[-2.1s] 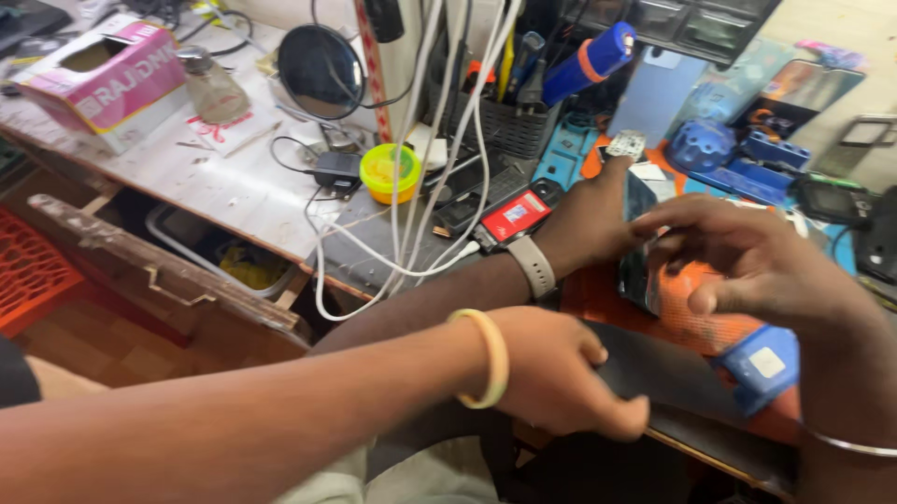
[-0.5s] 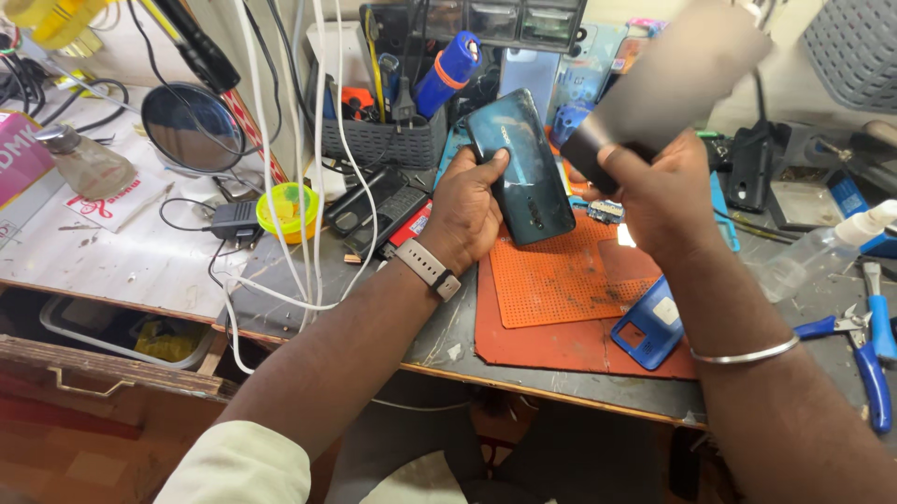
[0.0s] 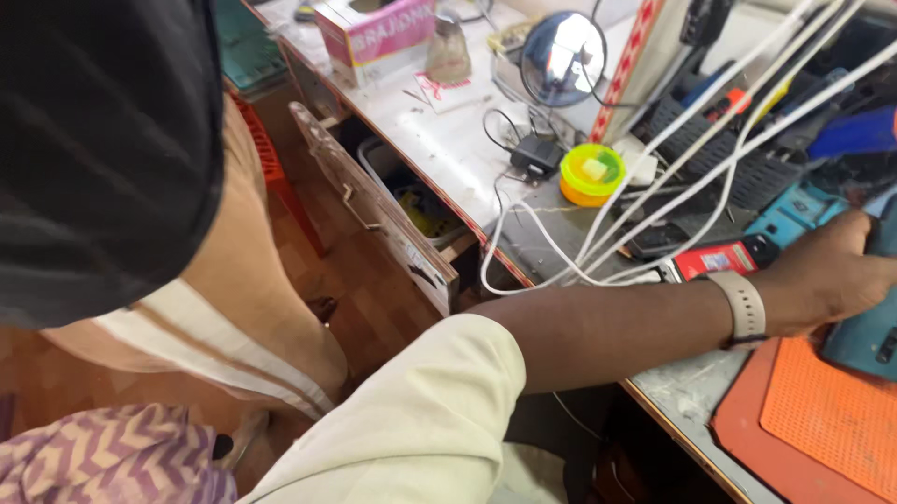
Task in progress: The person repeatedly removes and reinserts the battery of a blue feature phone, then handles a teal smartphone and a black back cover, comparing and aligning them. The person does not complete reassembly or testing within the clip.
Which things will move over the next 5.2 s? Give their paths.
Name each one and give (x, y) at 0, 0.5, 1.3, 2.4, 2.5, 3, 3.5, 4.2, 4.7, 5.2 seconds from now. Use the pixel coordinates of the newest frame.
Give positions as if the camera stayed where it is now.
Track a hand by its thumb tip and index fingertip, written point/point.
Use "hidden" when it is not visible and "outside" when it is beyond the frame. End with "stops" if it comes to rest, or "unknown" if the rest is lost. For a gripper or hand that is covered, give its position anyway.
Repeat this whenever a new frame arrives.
teal smartphone: (872, 301) (642, 211) (662, 207) (671, 213) (672, 212) (688, 222) (688, 222) (694, 220) (677, 230) (684, 226)
black screen protector sheet: outside outside (869, 150) (831, 160) (839, 155) outside outside outside (850, 243) (771, 261)
left hand: outside/(887, 224) (654, 174)/(653, 173) (676, 170)/(667, 161) (703, 199)/(696, 183) (703, 200)/(698, 185) (718, 217)/(716, 197) (721, 218)/(718, 201) (724, 221)/(722, 201) (694, 230)/(706, 226) (695, 249)/(707, 222)
right hand: (778, 196)/(764, 174) (827, 204)/(821, 178) (731, 207)/(737, 192) (722, 225)/(731, 211) (723, 225)/(733, 210) (759, 209)/(781, 194) (760, 204)/(780, 190) (756, 206)/(769, 194) (775, 208)/(801, 196) (746, 218)/(788, 193)

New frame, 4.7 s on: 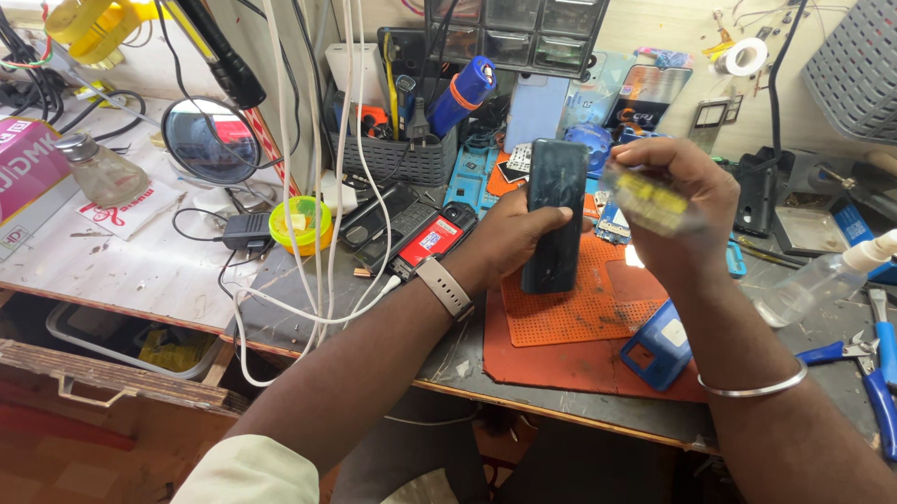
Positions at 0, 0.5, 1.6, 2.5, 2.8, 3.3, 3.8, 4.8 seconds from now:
teal smartphone: (554, 216) (555, 211) (558, 224) (567, 224) (590, 236) (545, 210) (536, 203) (546, 205)
black screen protector sheet: (653, 202) (597, 231) (611, 230) (645, 170) (660, 191) (717, 130) (642, 129) (629, 132)
left hand: (565, 213)/(578, 206) (566, 230)/(576, 203) (587, 237)/(595, 204) (580, 251)/(585, 226) (565, 283)/(590, 225) (520, 167)/(523, 148) (503, 158)/(504, 143) (522, 165)/(520, 145)
right hand: (604, 183)/(618, 169) (582, 196)/(604, 169) (609, 185)/(621, 169) (607, 161)/(617, 151) (614, 173)/(617, 156) (611, 190)/(617, 167) (585, 210)/(583, 197) (598, 228)/(596, 206)

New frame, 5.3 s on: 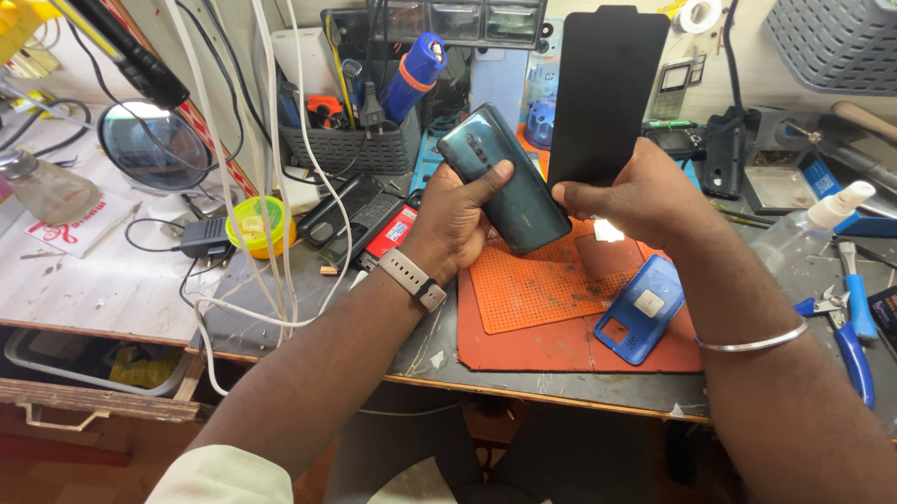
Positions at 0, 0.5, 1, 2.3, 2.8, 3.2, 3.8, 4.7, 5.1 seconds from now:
teal smartphone: (503, 179) (507, 178) (484, 170) (497, 172) (494, 171) (492, 173) (478, 167) (474, 161) (457, 148)
black screen protector sheet: (605, 98) (593, 103) (632, 98) (579, 118) (576, 118) (563, 106) (562, 106) (579, 106) (609, 89)
left hand: (508, 164)/(497, 144) (515, 168)/(503, 144) (483, 156)/(471, 139) (504, 159)/(491, 140) (499, 155)/(489, 138) (500, 160)/(497, 149) (491, 156)/(483, 145) (473, 140)/(470, 132) (458, 133)/(454, 123)
right hand: (559, 197)/(558, 175) (567, 207)/(565, 184) (561, 202)/(564, 183) (555, 205)/(553, 194) (552, 202)/(552, 195) (546, 192)/(548, 191) (535, 193)/(536, 186) (537, 198)/(535, 185) (534, 181)/(534, 176)

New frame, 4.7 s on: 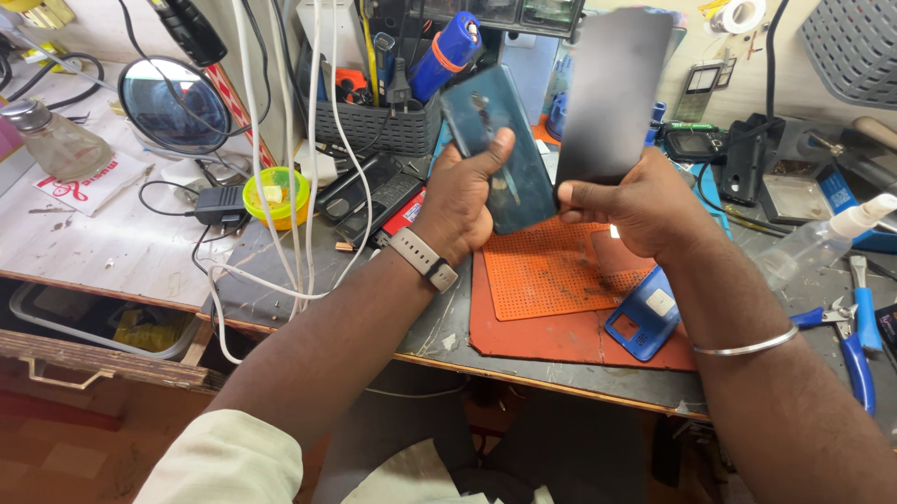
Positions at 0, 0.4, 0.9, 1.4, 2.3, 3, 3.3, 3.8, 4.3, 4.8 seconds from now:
teal smartphone: (499, 150) (483, 135) (488, 136) (491, 138) (499, 147) (510, 152) (509, 154) (511, 153) (519, 162) (530, 167)
black screen protector sheet: (614, 101) (649, 85) (613, 105) (604, 108) (599, 115) (660, 81) (653, 87) (630, 92) (640, 91) (703, 78)
left hand: (502, 128)/(497, 120) (487, 119)/(482, 109) (500, 126)/(492, 110) (507, 129)/(497, 113) (515, 136)/(509, 123) (519, 138)/(522, 122) (522, 141)/(525, 128) (529, 147)/(522, 130) (531, 150)/(531, 137) (541, 157)/(538, 137)
right hand: (562, 191)/(561, 178) (562, 174)/(561, 169) (555, 176)/(557, 176) (553, 182)/(557, 186) (552, 199)/(553, 189) (567, 159)/(566, 157) (561, 161)/(561, 160) (556, 172)/(560, 173) (566, 176)/(565, 171) (580, 143)/(587, 136)

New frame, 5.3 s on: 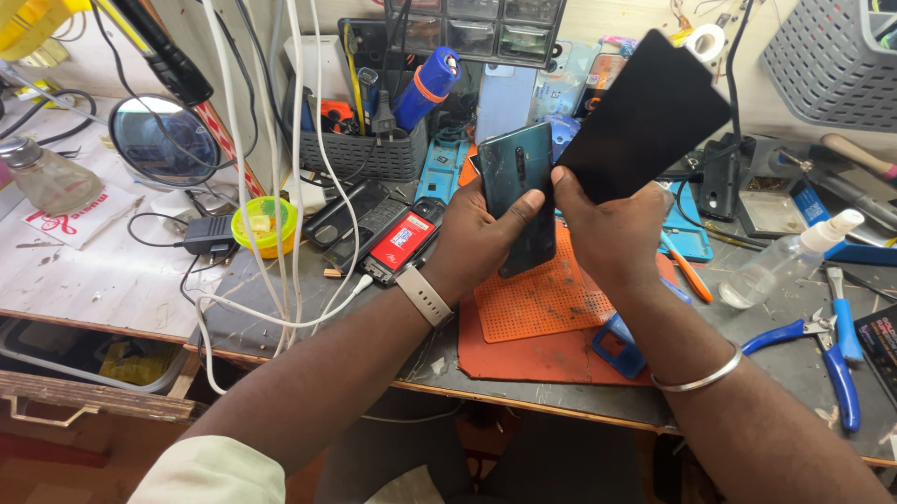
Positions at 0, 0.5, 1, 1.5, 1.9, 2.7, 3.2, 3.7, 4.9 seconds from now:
teal smartphone: (520, 199) (518, 212) (513, 211) (510, 210) (509, 212) (511, 213) (506, 223) (505, 226) (509, 239)
black screen protector sheet: (642, 120) (638, 110) (634, 104) (642, 106) (647, 111) (639, 111) (637, 112) (638, 115) (626, 111)
left hand: (536, 197)/(536, 187) (536, 208)/(539, 198) (530, 202)/(534, 197) (515, 173)/(524, 184) (520, 179)/(527, 190) (521, 181)/(518, 177) (515, 174)/(510, 143) (515, 179)/(515, 148) (525, 193)/(528, 163)
right hand: (556, 173)/(558, 173) (555, 182)/(559, 185) (556, 182)/(557, 184) (554, 181)/(557, 182) (550, 181)/(558, 184) (559, 178)/(558, 182) (545, 186)/(551, 180) (545, 190)/(552, 180) (551, 197)/(559, 190)

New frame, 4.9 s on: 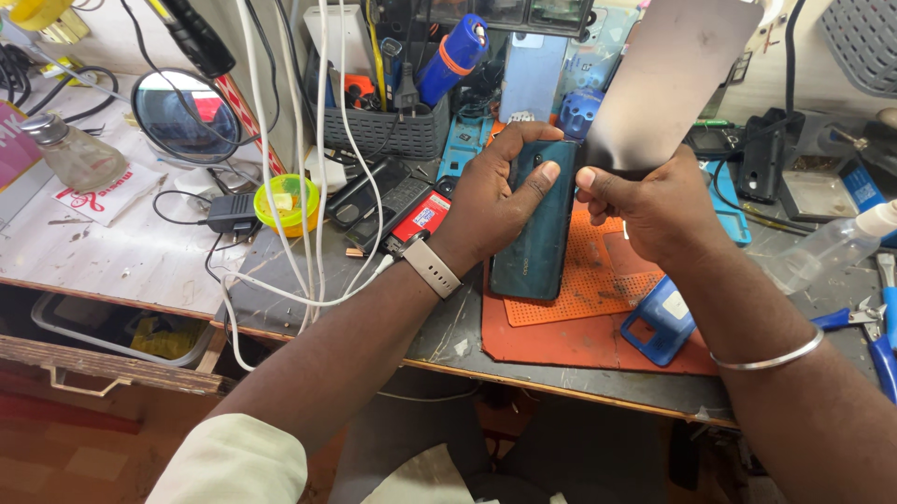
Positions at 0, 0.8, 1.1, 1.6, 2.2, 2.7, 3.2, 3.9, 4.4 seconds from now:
teal smartphone: (535, 220) (537, 225) (535, 232) (537, 246) (534, 240) (533, 232) stops
black screen protector sheet: (670, 81) (654, 87) (657, 80) (638, 89) (599, 100) (580, 95) (564, 80) (568, 91) (571, 94)
clear spray bottle: (824, 252) (824, 252) (824, 252) (824, 252) (824, 252) (794, 207) (606, 209) (607, 230) (609, 228)
left hand: (554, 171)/(559, 139) (571, 186)/(564, 149) (583, 205)/(567, 157) (590, 224)/(575, 172) (582, 208)/(567, 167) (571, 186)/(559, 150) (556, 167)/(552, 144) (549, 157)/(555, 151) (550, 162)/(554, 154)
right hand: (582, 176)/(590, 168) (592, 164)/(592, 158) (592, 168)/(599, 166) (602, 187)/(609, 182) (618, 161)/(686, 104) (764, 191)/(896, 111) (653, 142)/(622, 105) (603, 166)/(610, 142) (607, 163)/(616, 142)

